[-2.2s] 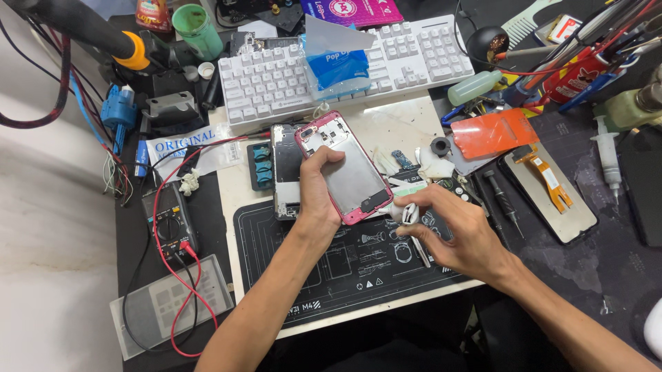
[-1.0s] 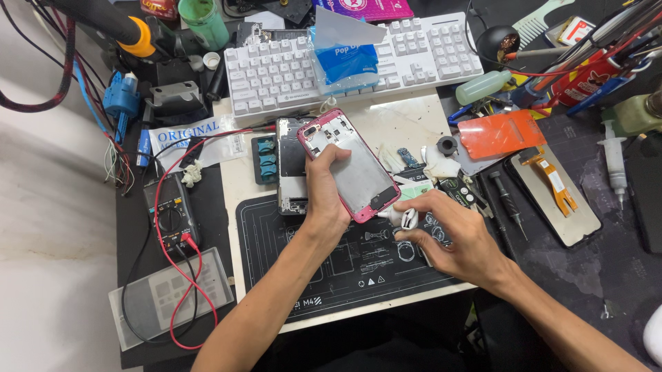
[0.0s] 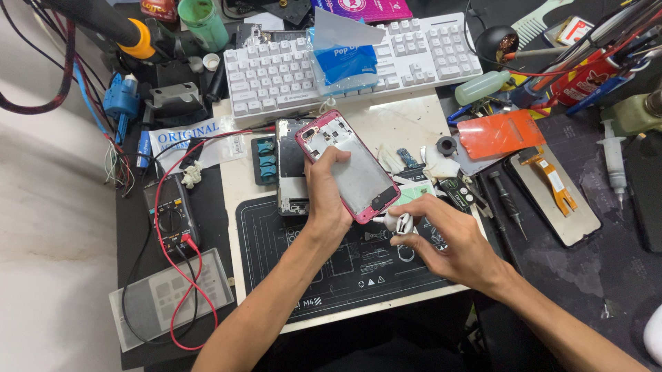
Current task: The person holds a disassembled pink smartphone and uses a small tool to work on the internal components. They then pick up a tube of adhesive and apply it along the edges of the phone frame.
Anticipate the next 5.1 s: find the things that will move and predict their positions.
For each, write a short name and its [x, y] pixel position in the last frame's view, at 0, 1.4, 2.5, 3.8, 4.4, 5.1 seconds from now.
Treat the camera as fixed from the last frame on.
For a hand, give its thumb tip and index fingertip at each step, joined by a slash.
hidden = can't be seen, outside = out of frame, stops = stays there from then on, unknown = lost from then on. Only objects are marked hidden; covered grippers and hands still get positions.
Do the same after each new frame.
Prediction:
pink smartphone frame: [349, 167] [371, 179] [412, 182] [399, 213] [394, 210] [395, 209]
white adhesive tube: [398, 223] [468, 167] [562, 121] [466, 165] stops
left hand: [343, 154]/[338, 136] [369, 159]/[371, 156] [411, 201]/[413, 146] [411, 192]/[418, 174] [406, 185]/[413, 169] [407, 185]/[415, 165]
right hand: [398, 242]/[394, 211] [467, 185]/[465, 155] [557, 134]/[557, 109] [458, 181]/[465, 150] [456, 180]/[464, 150] [451, 181]/[460, 150]

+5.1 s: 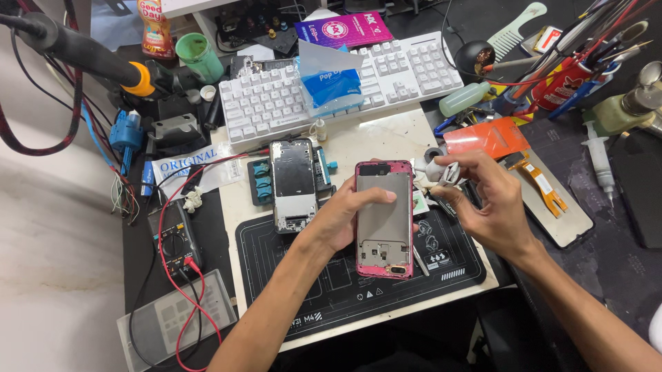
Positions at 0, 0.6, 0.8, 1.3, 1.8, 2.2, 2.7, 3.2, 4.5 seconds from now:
pink smartphone frame: [384, 219] [385, 219] [384, 219] [383, 218] [380, 216] [379, 215] [377, 214] [375, 212] [370, 203]
white adhesive tube: [443, 173] [442, 174] [442, 176] [440, 179] [437, 182] [434, 185] [431, 189] [429, 192] [419, 199]
left hand: [392, 195]/[400, 176] [387, 194]/[399, 177] [387, 192]/[399, 177] [386, 191]/[399, 179] [384, 188]/[393, 176] [381, 188]/[390, 175] [378, 185]/[390, 174] [374, 184]/[387, 177] [367, 176]/[383, 171]
right hand: [435, 189]/[439, 160] [434, 190]/[439, 162] [435, 191]/[440, 163] [432, 195]/[439, 167] [429, 197]/[437, 170] [428, 200]/[434, 171] [425, 203]/[430, 176] [424, 207]/[427, 180] [423, 213]/[418, 185]

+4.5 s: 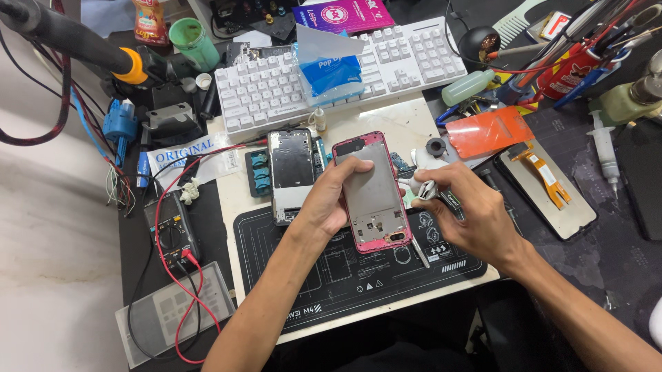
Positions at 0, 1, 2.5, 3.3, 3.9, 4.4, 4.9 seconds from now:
pink smartphone frame: [371, 192] [368, 187] [359, 178] [351, 172] [346, 168] [344, 166] [342, 164]
left hand: [368, 165]/[385, 159] [363, 159]/[365, 152] [351, 151]/[363, 147] [341, 145]/[357, 140] [336, 144]/[351, 137] [334, 141]/[349, 134] [330, 137]/[344, 132]
right hand: [425, 202]/[421, 174] [425, 204]/[420, 176] [419, 209]/[415, 181] [416, 213]/[412, 184] stops

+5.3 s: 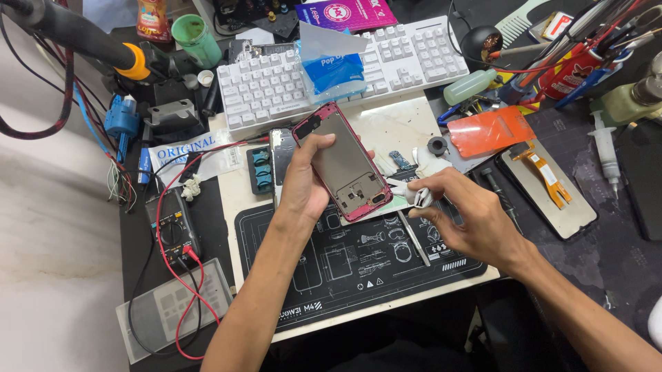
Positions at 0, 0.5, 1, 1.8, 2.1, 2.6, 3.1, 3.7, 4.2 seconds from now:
pink smartphone frame: [342, 162] [341, 161] [346, 164] [349, 166] [350, 165] [351, 166] [352, 168] [355, 169] [357, 171]
left hand: [329, 136]/[344, 130] [328, 136]/[343, 129] [335, 138]/[351, 130] [336, 139]/[355, 134] [338, 139]/[356, 135] [338, 138]/[358, 136] [340, 140]/[359, 137] [343, 142]/[362, 137] [346, 143]/[366, 140]

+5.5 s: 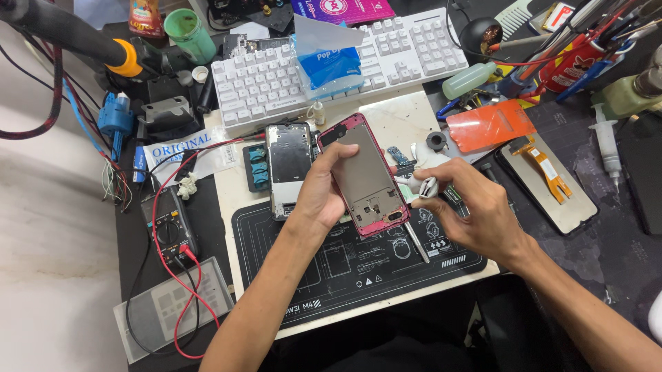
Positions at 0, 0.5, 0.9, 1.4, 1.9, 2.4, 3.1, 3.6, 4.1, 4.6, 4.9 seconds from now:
pink smartphone frame: [363, 175] [365, 176] [368, 178] [370, 179] [372, 182] [376, 184] [379, 187] [382, 188] stops
white adhesive tube: [422, 186] [423, 185] [425, 184] [426, 184] [427, 182] [428, 181] [430, 179] [431, 177] stops
left hand: [352, 145]/[372, 143] [355, 147]/[374, 146] [357, 149]/[375, 146] [360, 151]/[374, 148] [363, 153]/[381, 152] [367, 155]/[385, 155] [372, 159]/[387, 153] [374, 160]/[392, 157] [375, 162]/[389, 160] stops
right hand: [419, 204]/[421, 176] [421, 202]/[424, 173] [421, 203]/[423, 174] [421, 201]/[424, 173] [422, 201]/[424, 170] [425, 199]/[426, 171] [426, 196]/[429, 166] [426, 194]/[429, 163] [428, 191]/[431, 162] stops

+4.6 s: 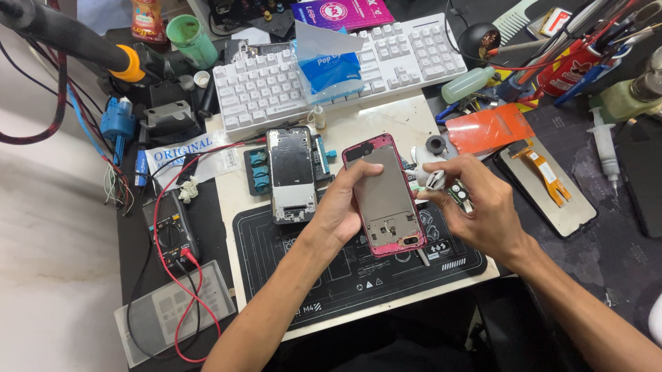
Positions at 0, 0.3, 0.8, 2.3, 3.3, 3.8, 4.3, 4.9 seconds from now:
pink smartphone frame: [384, 195] [385, 195] [386, 197] [391, 201] [394, 205] [398, 208] [394, 212] [400, 186]
white adhesive tube: [430, 179] [431, 178] [431, 178] [435, 174] [438, 170] [440, 166] [479, 127] [603, 76]
left hand: [376, 166]/[388, 163] [377, 166]/[385, 163] [378, 169]/[388, 164] [387, 173]/[400, 169] [392, 178]/[406, 170] [395, 181]/[407, 173] [397, 181]/[405, 175] [374, 130]/[396, 139]
right hand: [430, 193]/[430, 165] [428, 192]/[431, 163] [427, 193]/[431, 163] [431, 187]/[436, 158] [433, 183]/[440, 155] [434, 180]/[442, 154] [471, 139]/[485, 120] [614, 83]/[604, 70]

